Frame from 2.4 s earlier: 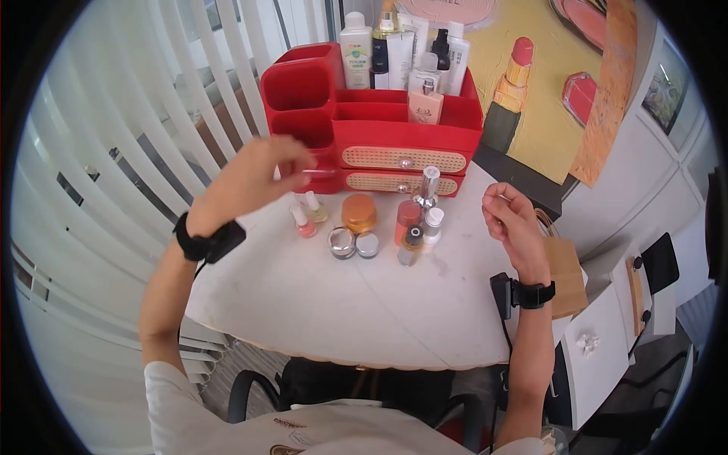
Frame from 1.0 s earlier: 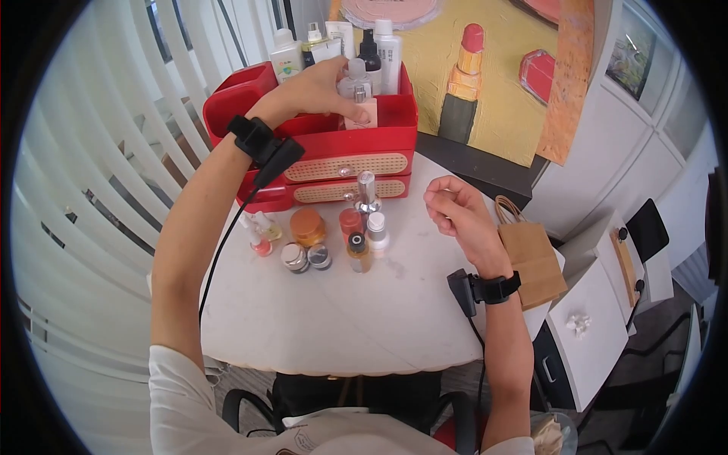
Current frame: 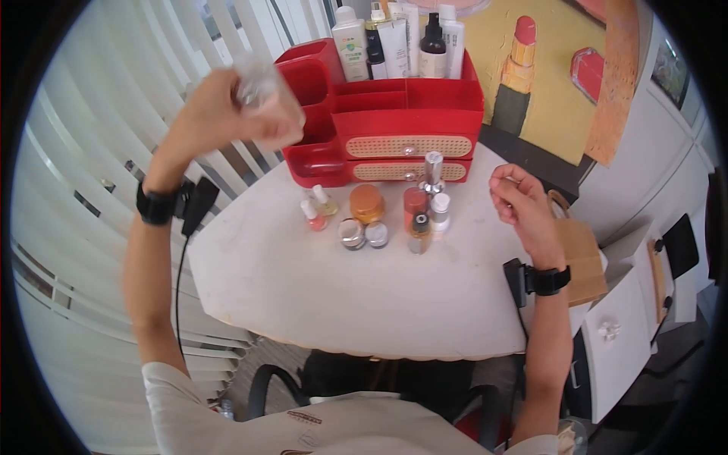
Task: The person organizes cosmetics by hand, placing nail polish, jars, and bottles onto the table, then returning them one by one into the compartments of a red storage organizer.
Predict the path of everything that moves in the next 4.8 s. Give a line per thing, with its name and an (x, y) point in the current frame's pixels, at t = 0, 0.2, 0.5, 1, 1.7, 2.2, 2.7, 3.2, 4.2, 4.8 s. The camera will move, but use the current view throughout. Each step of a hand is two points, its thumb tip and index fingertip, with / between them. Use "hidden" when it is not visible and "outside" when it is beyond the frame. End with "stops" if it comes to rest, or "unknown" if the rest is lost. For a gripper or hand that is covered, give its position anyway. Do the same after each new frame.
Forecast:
pink square perfume bottle: (276, 116) (261, 179) (272, 213) (267, 224) stops
clear bottle with white label: (264, 86) (248, 154) (263, 193) (257, 205) stops
left hand: (277, 128)/(263, 94) (262, 186)/(250, 160) (277, 224)/(267, 200) (277, 234)/(266, 210) (276, 242)/(261, 202) (276, 244)/(254, 199) (281, 267)/(281, 260) (344, 287)/(318, 280) (335, 286)/(306, 268) (335, 282)/(305, 266)
right hand: (492, 181)/(492, 182) (491, 181)/(491, 182) (491, 181)/(492, 183) (490, 181)/(491, 183) (487, 182)/(490, 182) (489, 183)/(490, 182) (489, 183)/(491, 181) (480, 188)/(484, 188) (465, 197)/(467, 198) (465, 197)/(468, 198)

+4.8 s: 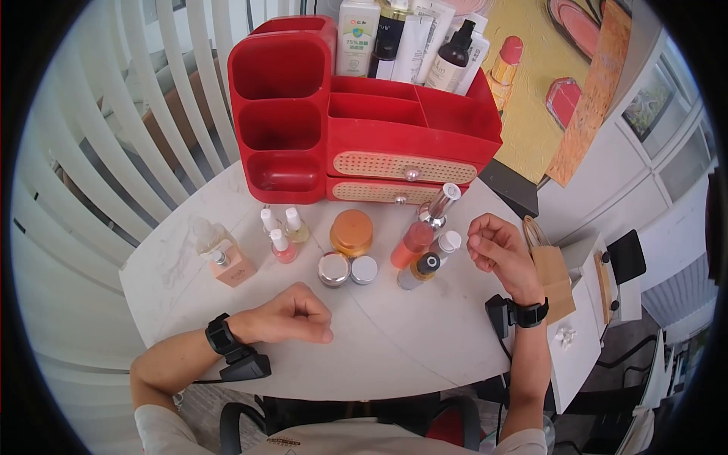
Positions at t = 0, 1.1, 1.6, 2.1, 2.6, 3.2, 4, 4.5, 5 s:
tall shiny silver bottle: (436, 212) (436, 212) (436, 212) (436, 212) (436, 212) (434, 210) (500, 153) (488, 83) (475, 95)

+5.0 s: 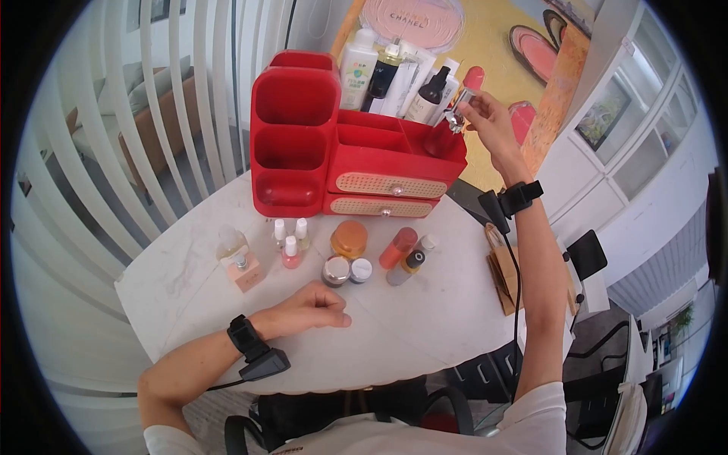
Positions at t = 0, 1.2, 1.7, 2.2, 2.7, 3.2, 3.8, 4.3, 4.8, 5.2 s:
orange round jar: (349, 239) (349, 239) (349, 239) (349, 239) (349, 239) (349, 239) (349, 239) (349, 239) (345, 241) (389, 144)
right hand: (460, 103)/(458, 98) (445, 126)/(459, 110) (437, 135)/(456, 113) (440, 134)/(459, 113) (450, 219)/(450, 195) (314, 242)/(302, 223) (237, 247)/(224, 221) (315, 206)/(300, 187) (351, 243)/(349, 229) (414, 147)/(405, 117)

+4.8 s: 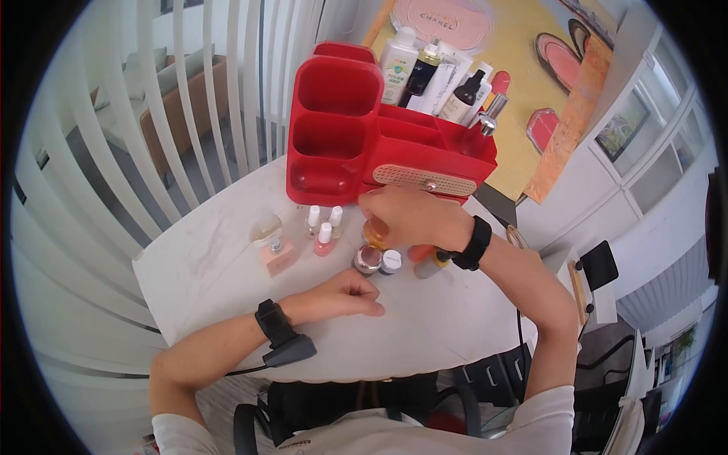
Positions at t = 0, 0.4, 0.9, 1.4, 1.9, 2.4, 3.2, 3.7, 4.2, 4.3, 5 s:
orange round jar: (377, 232) (433, 139) (488, 136) (476, 142) (469, 145) (474, 139) stops
pale yellow nail polish: (334, 224) (334, 224) (334, 224) (334, 224) (334, 224) (334, 224) (361, 187) (507, 132) (489, 154) (490, 154) (480, 151)
right hand: (386, 233)/(384, 220) (459, 144)/(451, 114) (502, 136)/(500, 120) (488, 144)/(484, 130) (479, 151)/(471, 136) (453, 154)/(449, 135) (383, 177)/(380, 167) (520, 120)/(517, 112) (499, 146)/(496, 138) (498, 147)/(496, 140) (488, 145)/(485, 141)

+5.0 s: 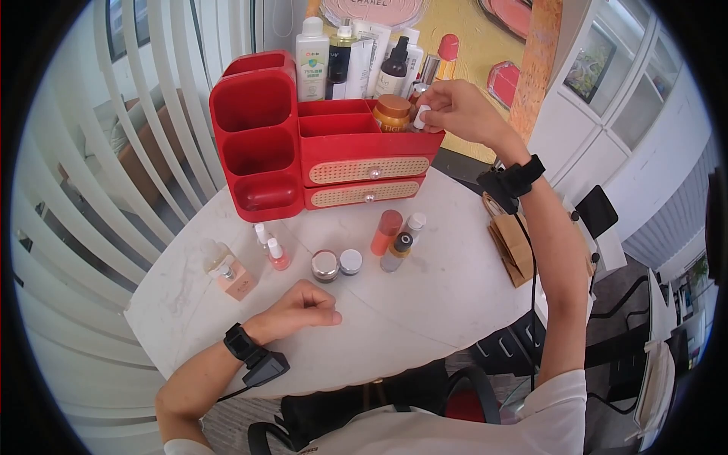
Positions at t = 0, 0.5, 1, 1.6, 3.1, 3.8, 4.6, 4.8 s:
pale yellow nail polish: (419, 123) (388, 121) stops
pink nail polish: (278, 257) (278, 257) (278, 257) (278, 257) (410, 121) stops
clear nail polish: (263, 238) (263, 238) (263, 238) (263, 238) (263, 238) (263, 241) (439, 102) (436, 115)
right hand: (426, 114)/(424, 110) (393, 112)/(391, 105) (395, 112)/(394, 102) (282, 232)/(279, 214) (423, 118)/(409, 105) (268, 234)/(259, 222) (455, 84)/(446, 74) (451, 101)/(443, 92)

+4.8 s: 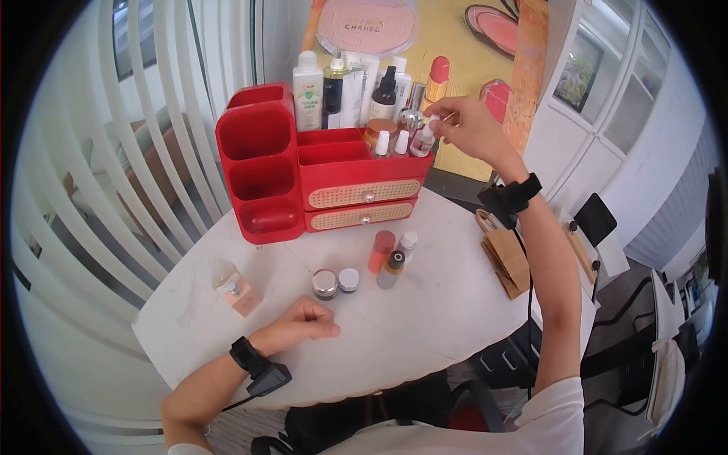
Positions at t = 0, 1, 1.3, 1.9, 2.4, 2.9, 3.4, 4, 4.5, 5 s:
clear bottle with white label: (226, 276) (226, 276) (226, 276) (226, 276) (226, 276) (226, 276) (226, 276) (226, 272) (268, 139) (319, 137)
right hand: (437, 125)/(430, 117) (380, 151)/(374, 145) (387, 152)/(375, 137) (434, 147)/(419, 131) (429, 153)/(410, 136) (390, 236)/(366, 227) (331, 291)/(324, 280) (224, 276)/(211, 260) (273, 113)/(280, 77) (321, 118)/(327, 90)

